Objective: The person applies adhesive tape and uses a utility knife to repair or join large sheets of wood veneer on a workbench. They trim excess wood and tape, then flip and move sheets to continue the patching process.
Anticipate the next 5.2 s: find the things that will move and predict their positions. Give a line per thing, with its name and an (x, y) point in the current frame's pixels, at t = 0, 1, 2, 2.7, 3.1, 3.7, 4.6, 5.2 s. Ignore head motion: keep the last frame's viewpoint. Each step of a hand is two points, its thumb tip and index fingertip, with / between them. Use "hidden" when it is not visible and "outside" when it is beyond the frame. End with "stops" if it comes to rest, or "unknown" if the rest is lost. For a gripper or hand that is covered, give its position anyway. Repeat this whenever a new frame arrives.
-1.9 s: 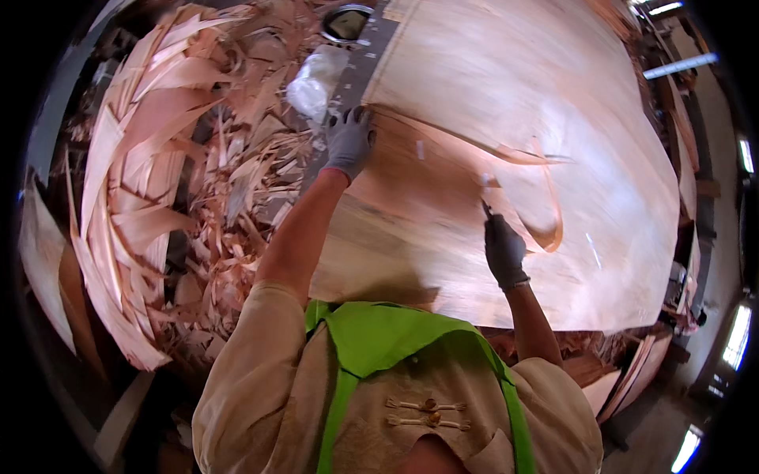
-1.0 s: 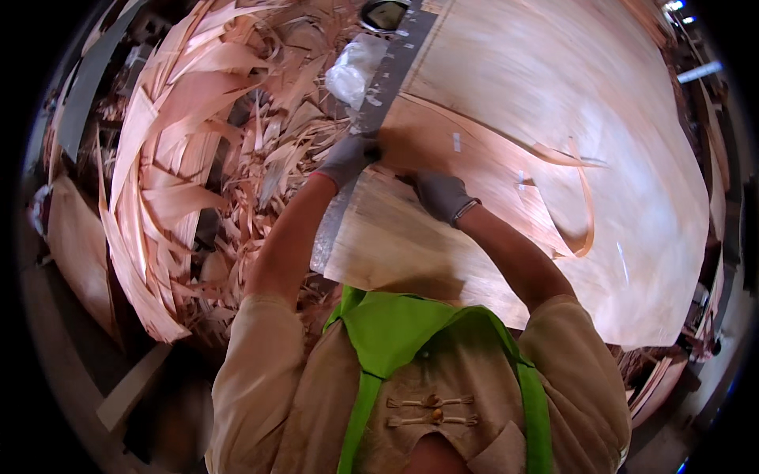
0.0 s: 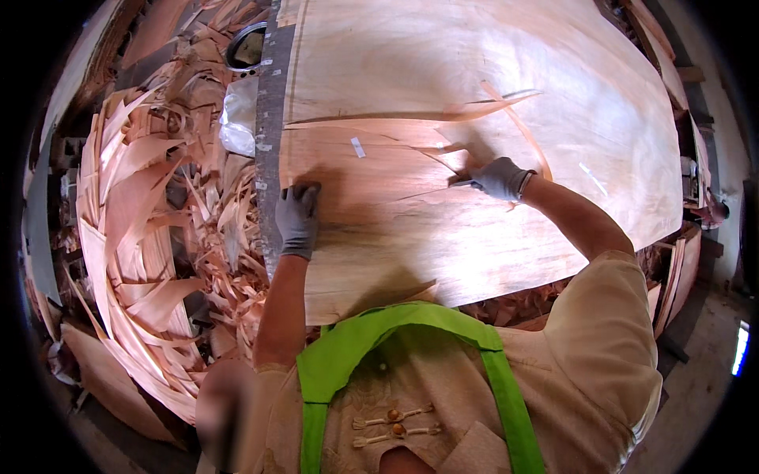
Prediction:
utility knife: (460, 182) (450, 130) (584, 272) (584, 170) (584, 173) (574, 188) (587, 192) (588, 187)
thin curled veneer offcut: (480, 111) (522, 120) (522, 300) (540, 268) stops
left hand: (310, 198)/(315, 187) (311, 198)/(314, 186) (318, 195)/(310, 186) (299, 196)/(295, 188) (296, 195)/(294, 191) (370, 170)/(360, 150) (564, 177)/(569, 170) (566, 180)/(573, 172)
right hand: (476, 183)/(475, 178) (467, 131)/(469, 128) (577, 279)/(578, 281) (592, 175)/(591, 172) (590, 179)/(591, 172) (576, 196)/(579, 191) (590, 211)/(591, 204) (589, 201)/(591, 194)

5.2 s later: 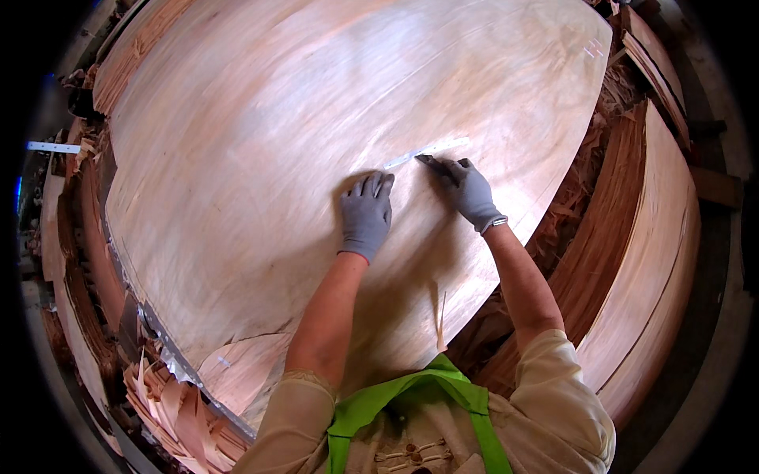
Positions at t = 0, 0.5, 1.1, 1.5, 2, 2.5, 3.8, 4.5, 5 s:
utility knife: (432, 164) (438, 163) (438, 161) (457, 155) (460, 151) (478, 139) (448, 159) (455, 155) (450, 152)
white perforated tape strip: (419, 154) (419, 154) (419, 154) (419, 154) (419, 154) (419, 154) (419, 154) (385, 146) (363, 142)
right hand: (447, 177)/(444, 163) (455, 175)/(444, 162) (457, 179)/(452, 164) (467, 174)/(465, 159) (471, 168)/(471, 155) (473, 153)/(473, 146) (461, 166)/(466, 167) stops

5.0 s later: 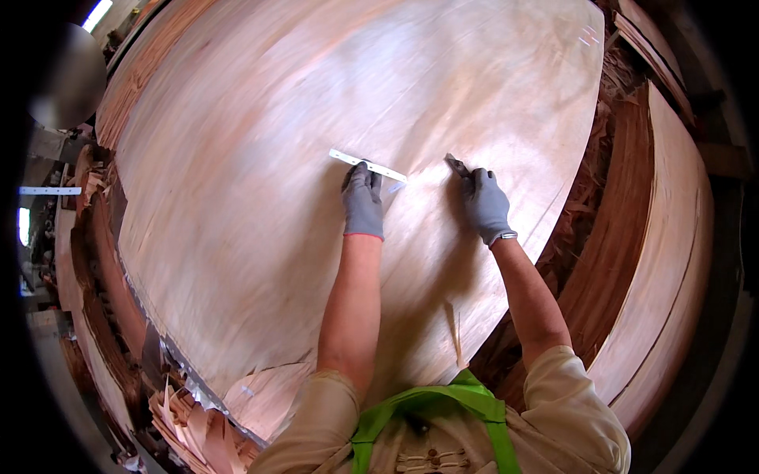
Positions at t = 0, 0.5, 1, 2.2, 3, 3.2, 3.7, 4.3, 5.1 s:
utility knife: (458, 167) (457, 167) (361, 280) (283, 426) (284, 425) (305, 439) (257, 407) (225, 373) (251, 406)
white perforated tape strip: (368, 165) (295, 192) (356, 356) (294, 435) (294, 433) (308, 445) (253, 414) (232, 392) (236, 398)
left hand: (358, 165)/(360, 161) (280, 197)/(285, 189) (337, 354)/(359, 342) (295, 445)/(288, 439) (288, 430)/(283, 420) (288, 431)/(282, 421) (266, 410)/(244, 397) (238, 397)/(227, 385) (243, 392)/(239, 382)
right hand: (470, 181)/(474, 178) (464, 179)/(472, 178) (368, 319)/(347, 316) (292, 436)/(297, 434) (291, 437)/(296, 437) (306, 445)/(311, 443) (260, 416)/(263, 414) (234, 385)/(241, 388) (255, 415)/(257, 414)

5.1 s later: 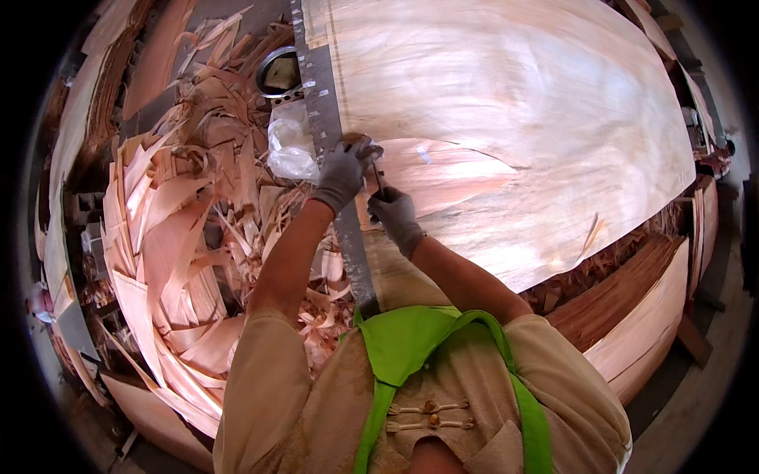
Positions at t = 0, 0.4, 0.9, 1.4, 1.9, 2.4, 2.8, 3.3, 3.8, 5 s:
utility knife: (378, 181) (442, 180) (477, 203) (526, 221) (527, 164) (561, 164) (645, 12) (665, 16) (674, 60) (466, 181)
white perforated tape strip: (371, 160) (422, 193) (449, 215) (488, 217) (497, 164) (505, 173) (513, 182) stops
white perforated tape strip: hidden hidden hidden hidden hidden hidden hidden (652, 21) (669, 75) (449, 194)
left hand: (362, 166)/(377, 151) (410, 199)/(425, 176) (446, 209)/(452, 199) (496, 216)/(498, 204) (481, 185)/(489, 170) (500, 184)/(511, 173) (504, 186)/(527, 176) (548, 55)/(543, 29) unknown
right hand: (370, 196)/(370, 197) (432, 196)/(432, 205) (479, 212)/(466, 223) (513, 233)/(509, 233) (515, 177)/(511, 181) (552, 172)/(543, 176) (629, 8)/(622, 2) outside (652, 46)/(637, 43) (453, 197)/(453, 204)

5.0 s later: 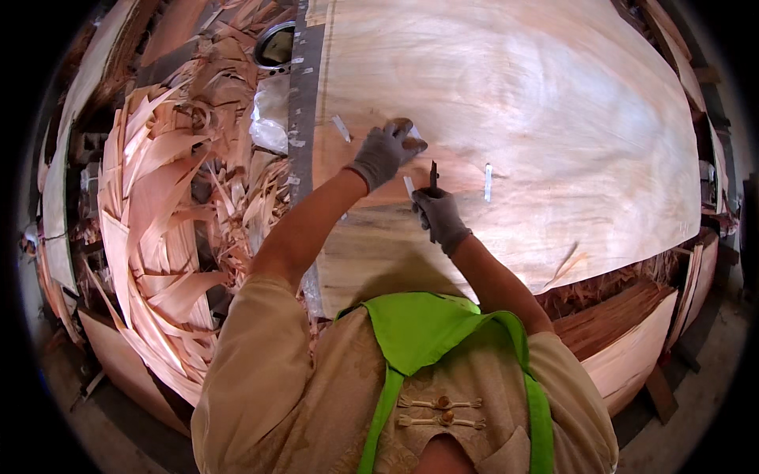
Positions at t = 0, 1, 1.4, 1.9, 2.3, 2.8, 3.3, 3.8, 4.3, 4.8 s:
utility knife: (434, 178) (469, 140) (489, 161) (567, 229) hidden hidden hidden hidden hidden (572, 247)
large pale veneer sheet: (510, 142) (510, 142) (510, 142) (510, 142) (510, 142) (545, 154) (548, 150) (547, 199) (551, 206) (526, 217)
reddish tapered veneer patch: (397, 175) (397, 175) (397, 175) (397, 175) (397, 175) (420, 173) (413, 188) (447, 318) (428, 310) hidden
white perforated tape strip: (487, 181) (487, 181) (487, 181) (487, 181) (487, 181) (477, 177) (477, 178) (496, 291) (493, 313) hidden
white perforated tape strip: (410, 187) (452, 154) (460, 157) (460, 157) (460, 157) (454, 155) (451, 158) (475, 282) hidden hidden
left hand: (398, 148)/(421, 136) (432, 171)/(445, 152) (401, 141)/(401, 113) (349, 131)/(331, 104) (388, 251)/(392, 248) (432, 285)/(443, 285) (428, 290)/(433, 294) (453, 363)/(457, 372) (452, 273)/(433, 256) (461, 276)/(437, 262)
right hand: (416, 191)/(416, 199) (457, 152)/(458, 151) (481, 163)/(482, 171) (553, 228)/(549, 222) (566, 306)/(554, 312) (598, 264)/(589, 258) (602, 263)/(597, 258) (602, 311)/(592, 303) (609, 294)/(608, 293) (562, 255)/(559, 250)

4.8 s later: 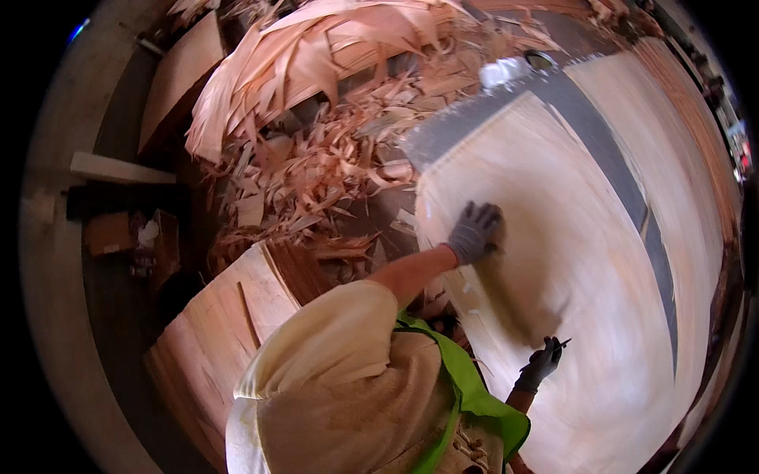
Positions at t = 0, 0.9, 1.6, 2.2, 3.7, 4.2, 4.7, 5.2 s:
utility knife: (562, 345) (568, 297) hidden hidden hidden (560, 310) hidden hidden
large pale veneer sheet: (557, 284) (550, 191) stops
long reddish veneer piece: hidden (308, 44) (308, 44) (321, 42) (652, 177) (538, 211) (521, 217) (530, 209)
left hand: (495, 248)/(497, 217) (341, 234)/(340, 232) (314, 137)/(314, 138) (260, 66)/(241, 62) (615, 143)/(623, 154) (551, 268)/(562, 273) (458, 130)/(471, 104) (470, 119)/(467, 89)
right hand: (550, 342)/(550, 339) (552, 273)/(549, 284) (483, 134)/(479, 140) (522, 181)/(515, 184) (422, 310)/(443, 325) (558, 315)/(568, 309) (565, 309)/(572, 303) (608, 310)/(613, 305)

